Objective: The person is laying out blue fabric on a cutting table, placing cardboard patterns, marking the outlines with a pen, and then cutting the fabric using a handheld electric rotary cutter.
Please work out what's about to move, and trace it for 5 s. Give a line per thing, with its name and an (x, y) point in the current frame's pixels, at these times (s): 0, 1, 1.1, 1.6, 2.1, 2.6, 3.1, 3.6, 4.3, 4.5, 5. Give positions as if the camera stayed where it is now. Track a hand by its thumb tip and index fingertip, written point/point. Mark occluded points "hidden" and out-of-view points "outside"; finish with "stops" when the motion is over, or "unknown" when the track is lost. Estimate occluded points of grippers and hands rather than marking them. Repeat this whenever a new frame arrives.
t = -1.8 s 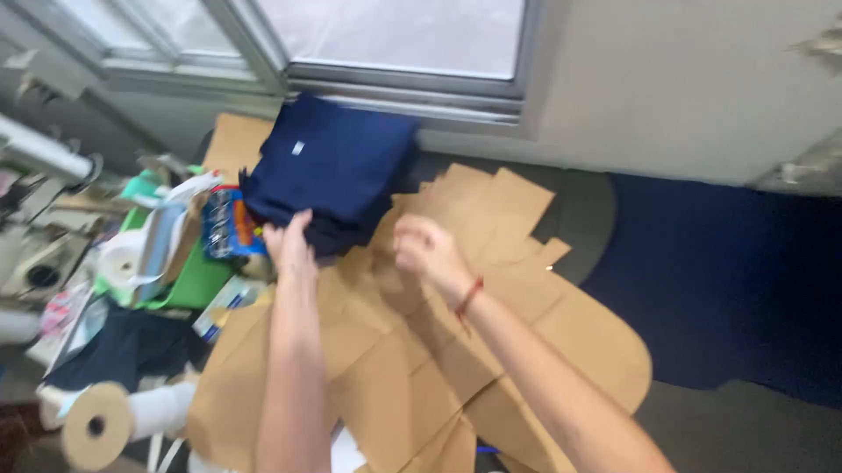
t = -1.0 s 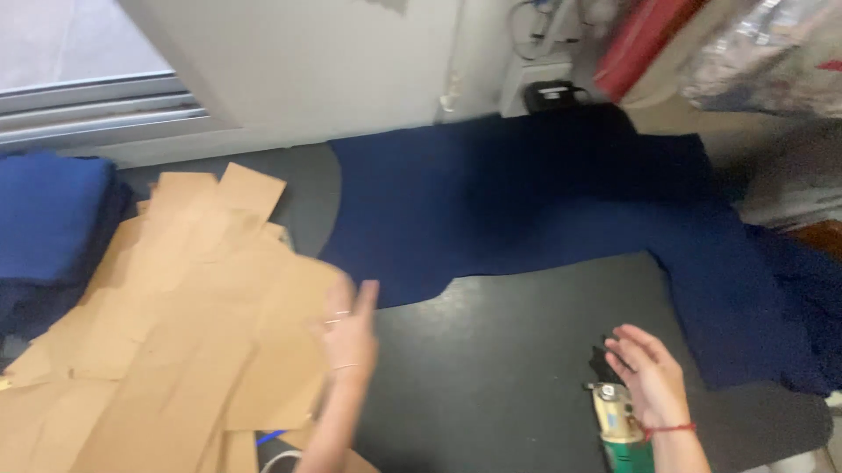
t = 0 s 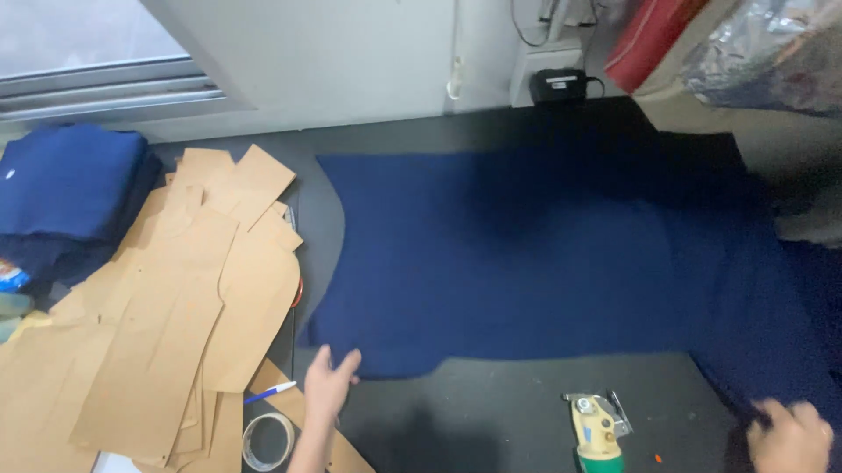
navy fabric sheet: (553, 256) (537, 282) (532, 280) (531, 270) (414, 285) stops
blue and white pen: (270, 392) (270, 392) (270, 392) (270, 392) (270, 392) (270, 392) (273, 384) (349, 396) (308, 410) (297, 413) (293, 410)
narrow cardboard bodice pattern: (158, 328) (158, 328) (158, 328) (158, 328) (158, 328) (158, 328) (158, 328) (153, 327) (138, 328) (138, 332) (127, 332)
bunch of cardboard pattern pieces: (224, 263) (224, 263) (224, 263) (224, 263) (224, 263) (224, 263) (224, 263) (224, 263) (221, 260) (220, 259) (206, 253)
left hand: (358, 352)/(341, 365) (340, 189)/(320, 175) (336, 189)/(316, 177) (328, 190)/(317, 188) (384, 230)/(385, 218) (350, 420)/(351, 402) (239, 440)/(225, 421) (195, 422)/(171, 409) (222, 398)/(164, 379) (204, 388)/(168, 358) (153, 382)/(157, 345)
right hand: (760, 423)/(759, 402) (660, 195)/(650, 180) (659, 190)/(659, 180) (654, 210)/(663, 189) (577, 243)/(590, 210) (389, 365)/(380, 356) (279, 391)/(277, 393) (355, 407)/(355, 399) (321, 447)/(306, 441) (314, 445)/(298, 443) (219, 342)/(241, 299)

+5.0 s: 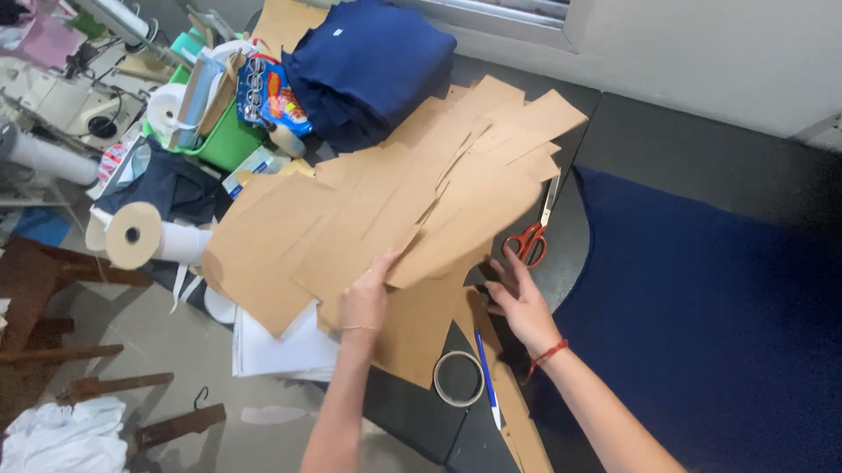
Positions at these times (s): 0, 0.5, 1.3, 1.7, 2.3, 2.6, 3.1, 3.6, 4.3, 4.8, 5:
large cardboard bodice pattern: (454, 269) (454, 269) (454, 269) (477, 222) (469, 235) (584, 165) (826, 380) (828, 370) (793, 305) (789, 300) (782, 302)
narrow cardboard bodice pattern: (368, 223) (372, 218) (379, 210) (387, 213) (384, 215) (381, 220) stops
bunch of cardboard pattern pieces: (447, 184) (406, 163) (426, 166) (432, 171) (455, 171) (464, 181) (454, 191) stops
left hand: (378, 279)/(398, 250) (349, 254)/(341, 270) (393, 269)/(378, 254) (406, 255)/(414, 230) (450, 295)/(423, 235) (427, 301)/(432, 258) (560, 356)/(559, 343) (642, 330)/(625, 313) (642, 260)/(626, 257) (644, 256)/(626, 261) (632, 259)/(617, 267)
right hand: (488, 283)/(507, 250) (488, 265)/(488, 251) (408, 231)/(405, 228) (489, 242)/(497, 225) (471, 217)/(468, 209) (559, 227)/(569, 217) (768, 429)/(790, 442) outside outside outside outside

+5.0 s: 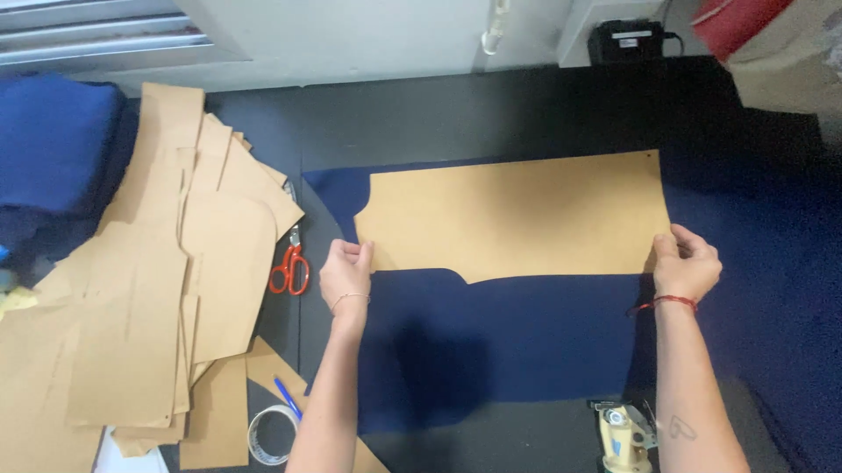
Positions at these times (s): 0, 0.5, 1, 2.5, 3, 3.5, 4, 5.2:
blue and white pen: (289, 401) (289, 401) (289, 401) (338, 436) (356, 432) (393, 441) (665, 369) (641, 316)
large cardboard bodice pattern: (516, 217) (526, 217) (527, 219) (526, 202) stops
narrow cardboard bodice pattern: (129, 309) (129, 309) (129, 309) (143, 310) (143, 324) (298, 315) (518, 326) (494, 329)
left hand: (366, 246)/(361, 257) (360, 255)/(358, 262) (384, 326)/(393, 320) (183, 394)/(161, 375) (161, 414)/(148, 402) (331, 429)/(330, 428) (377, 379)/(356, 354) (345, 357)/(343, 346)
right hand: (662, 237)/(674, 228) (665, 238)/(678, 227) (636, 272)/(663, 256) (336, 453)/(327, 431) (353, 447)/(348, 424) outside/(375, 432) (626, 368)/(672, 388) (618, 332)/(632, 325)

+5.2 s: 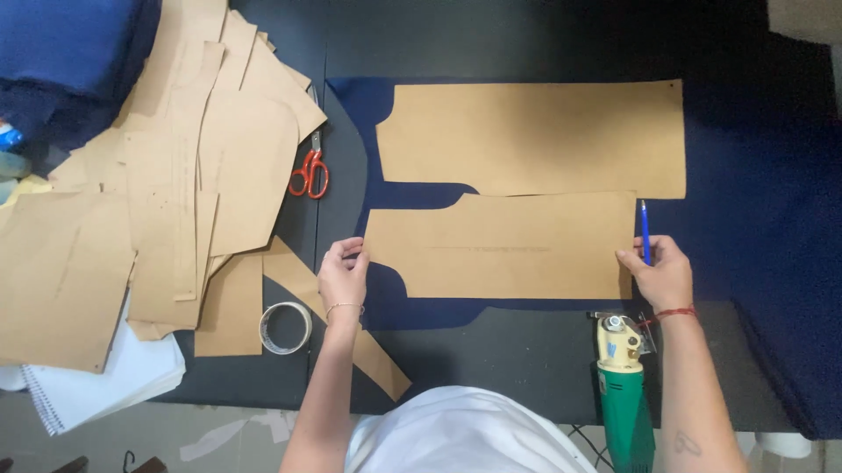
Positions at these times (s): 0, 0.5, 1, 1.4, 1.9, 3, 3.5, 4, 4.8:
blue and white pen: (645, 236) (647, 239) (649, 239) (646, 240) (647, 239) hidden hidden (693, 230) (711, 191)
large cardboard bodice pattern: (537, 138) (537, 138) (537, 138) (537, 138) (537, 138) hidden hidden (570, 143) (558, 141)

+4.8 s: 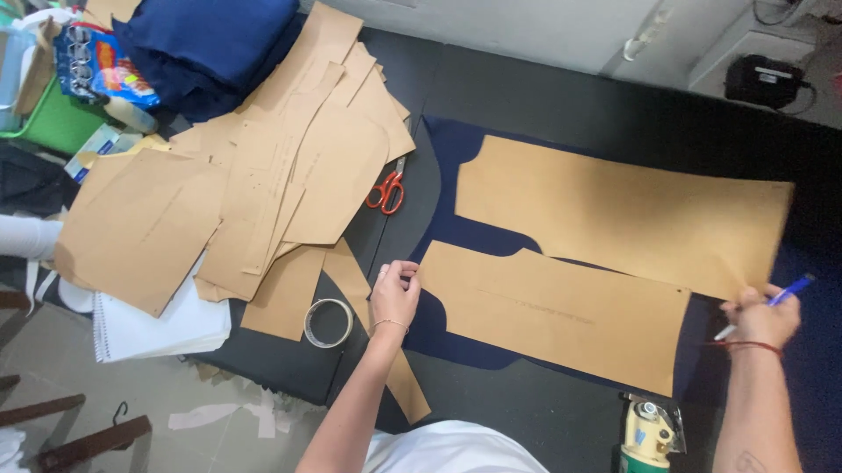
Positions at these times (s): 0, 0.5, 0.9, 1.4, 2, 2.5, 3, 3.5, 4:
blue and white pen: (770, 304) (741, 348) (667, 312) (599, 274) (443, 159) (338, 231) (277, 267) (282, 273) (418, 277)
large cardboard bodice pattern: (625, 217) (611, 204) (463, 295) (333, 298) (92, 210) outside stops
narrow cardboard bodice pattern: (553, 313) (566, 310) (580, 304) stops
rounded cardboard hood pattern: (145, 230) (145, 230) (145, 230) (145, 230) (145, 230) (150, 222) (166, 214) (244, 214) (322, 234)
left hand: (412, 276)/(416, 272) (422, 287)/(413, 270) (380, 390)/(371, 334) (228, 345)/(237, 310) (159, 300)/(166, 282) (123, 288)/(109, 271) (120, 275)/(121, 280) (137, 293)/(142, 300) (204, 274)/(211, 265)
right hand: (746, 292)/(765, 288) (738, 314)/(743, 333) (643, 295)/(662, 287) (576, 255)/(586, 245) (422, 161)/(430, 135) (325, 228)/(323, 231) (266, 255)/(263, 283) (275, 258)/(272, 272) (395, 268)/(414, 252)

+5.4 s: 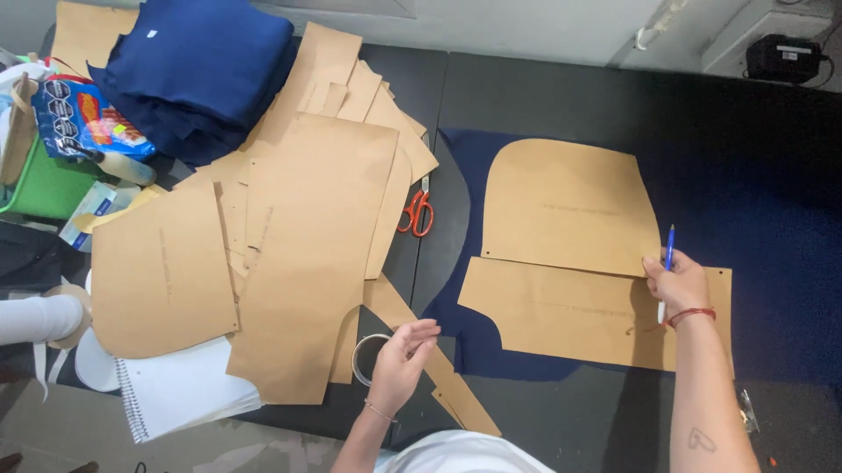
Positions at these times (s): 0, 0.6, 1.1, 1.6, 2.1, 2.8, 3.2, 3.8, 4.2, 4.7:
blue and white pen: (667, 267) (663, 267) (607, 300) (523, 268) (423, 227) hidden hidden (443, 340) hidden hidden
large cardboard bodice pattern: (313, 256) (313, 256) (313, 256) (329, 244) (300, 207) (399, 270) (406, 269) (393, 389) (576, 159) (527, 173)
rounded cardboard hood pattern: (568, 208) (565, 206) (548, 227) (463, 250) (391, 235) (437, 316) (436, 313) (436, 369) hidden hidden
bunch of cardboard pattern pieces: (342, 145) (342, 145) (342, 145) (342, 145) (342, 145) (353, 185) (349, 183) (428, 208) (489, 272) (466, 278)
small rectangular cardboard pattern: hidden hidden hidden hidden hidden (271, 210) (274, 191) (457, 214) (564, 227) (344, 271)
left hand: (431, 340)/(435, 325) (442, 344)/(445, 329) (381, 335)/(390, 324) (266, 317)/(243, 306) (236, 358)/(254, 318) (254, 269)/(238, 269) (272, 241)/(275, 255) (330, 336)/(328, 335) (332, 403)/(331, 365) (293, 353)/(294, 338)
right hand: (646, 257)/(651, 260) (643, 257)/(652, 260) (587, 297)/(599, 283) (512, 280)/(512, 266) (412, 241)/(414, 207) (367, 307)/(389, 269) (374, 308)/(386, 271) (456, 301)/(448, 277) (535, 377)/(523, 360) (495, 330)/(488, 313)

